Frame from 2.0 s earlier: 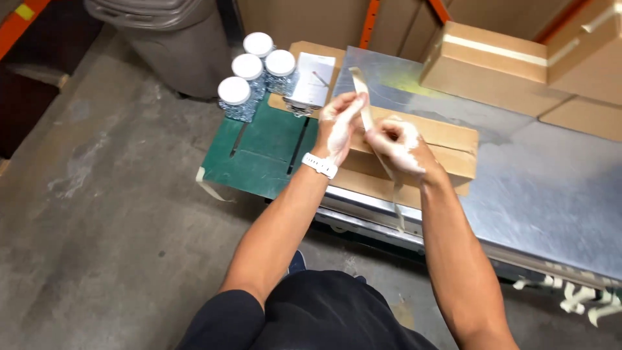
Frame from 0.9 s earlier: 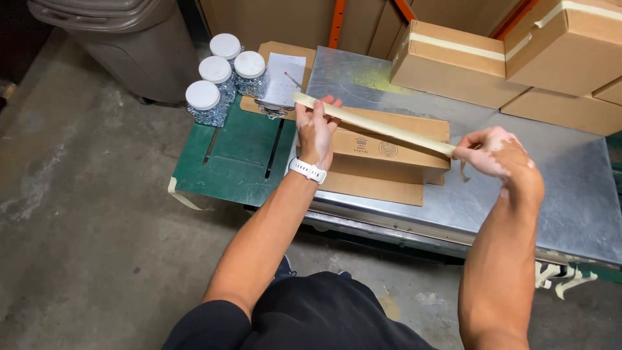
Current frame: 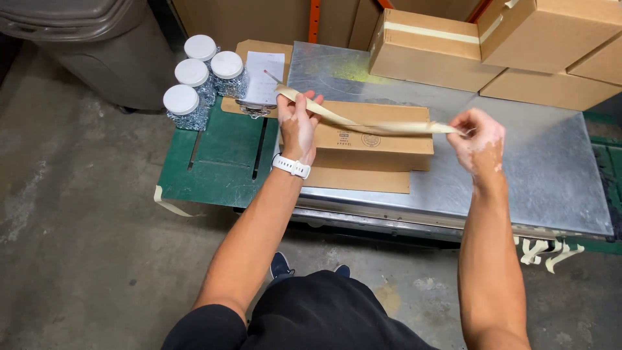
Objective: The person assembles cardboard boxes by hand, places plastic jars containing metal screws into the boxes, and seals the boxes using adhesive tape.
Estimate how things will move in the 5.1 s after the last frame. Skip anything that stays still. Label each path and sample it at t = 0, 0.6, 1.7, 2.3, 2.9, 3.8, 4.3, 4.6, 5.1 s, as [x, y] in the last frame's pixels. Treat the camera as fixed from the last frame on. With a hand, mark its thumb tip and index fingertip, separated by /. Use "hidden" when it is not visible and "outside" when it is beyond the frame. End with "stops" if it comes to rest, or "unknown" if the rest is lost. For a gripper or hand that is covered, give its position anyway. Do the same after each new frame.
strip of beige masking tape: [369, 127] [353, 131] [364, 115] [361, 116] [359, 114] [349, 128] [348, 127] [350, 126] [349, 122]
left hand: [298, 95]/[297, 91] [298, 94]/[298, 90] [289, 100]/[284, 95] [289, 101]/[284, 94] [286, 94]/[286, 98] [274, 123]/[280, 132] [275, 125]/[265, 134] [274, 122]/[272, 141] [280, 115]/[258, 118]
right hand: [445, 136]/[446, 128] [413, 167]/[419, 151] [441, 129]/[437, 128] [433, 134]/[430, 136] [421, 124]/[425, 141] [417, 122]/[422, 148] [419, 122]/[426, 155] [421, 119]/[422, 151] [397, 122]/[402, 105]

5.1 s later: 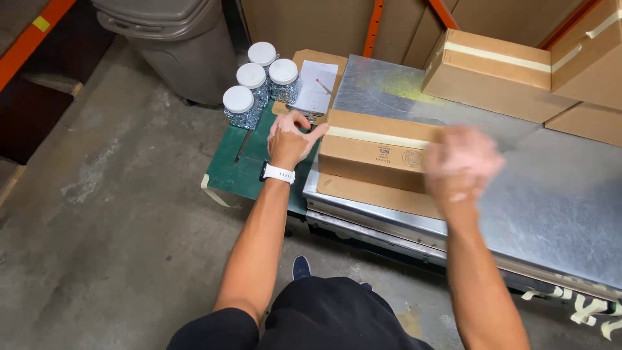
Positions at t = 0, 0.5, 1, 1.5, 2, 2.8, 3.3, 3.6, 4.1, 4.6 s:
long brown cardboard box: [392, 157] [392, 157] [414, 161] [415, 162] [417, 121] [384, 168] stops
strip of beige masking tape: [392, 140] [407, 145] [419, 147] [418, 147] hidden hidden hidden hidden hidden hidden
left hand: [325, 125]/[304, 125] [342, 124]/[324, 134] [355, 127]/[333, 137] [355, 120]/[334, 134] [304, 114]/[322, 112] [298, 130]/[299, 140] [323, 141]/[318, 137] [320, 141]/[312, 134] [267, 110]/[226, 92] [257, 104]/[220, 97]
right hand: [443, 146]/[450, 130] [327, 168]/[340, 130] [478, 168]/[481, 161] [486, 152]/[505, 143] [484, 168]/[486, 186] [415, 199]/[430, 148] [398, 216]/[415, 148] [403, 208]/[415, 143] [403, 214]/[417, 145] [409, 215]/[424, 146]

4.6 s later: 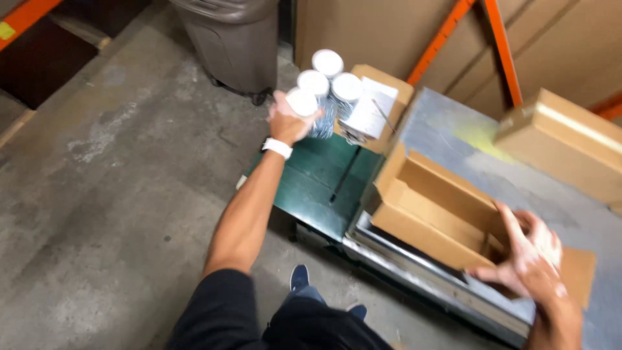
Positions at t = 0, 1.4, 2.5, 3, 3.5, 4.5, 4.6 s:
long brown cardboard box: [451, 220] [475, 217] [465, 222] [468, 223] stops
strip of beige masking tape: [241, 183] [241, 183] [247, 196] [317, 199] [415, 211] [447, 193] [447, 194]
white-lidded plastic jar of screws: [307, 111] [452, 206] hidden hidden hidden hidden hidden
left hand: [323, 117]/[284, 100] [415, 212]/[406, 191] [242, 182]/[243, 185] [310, 219]/[313, 210] [436, 156]/[435, 157] [384, 157]/[382, 169] [383, 160]/[382, 165]
right hand: [468, 273]/[500, 204] [512, 270]/[547, 256] [426, 215]/[439, 192] [424, 217]/[437, 196] [422, 200]/[427, 199] [496, 216]/[496, 231] [497, 217]/[501, 234]

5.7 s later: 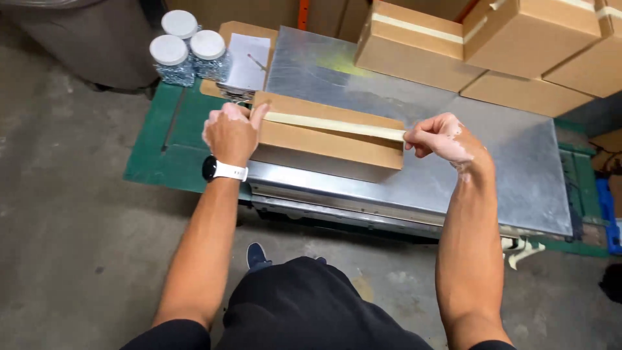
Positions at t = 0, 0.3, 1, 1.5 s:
right hand: [406, 138]/[410, 149] [413, 146]/[413, 155] [389, 158]/[395, 170] [276, 162]/[287, 121]

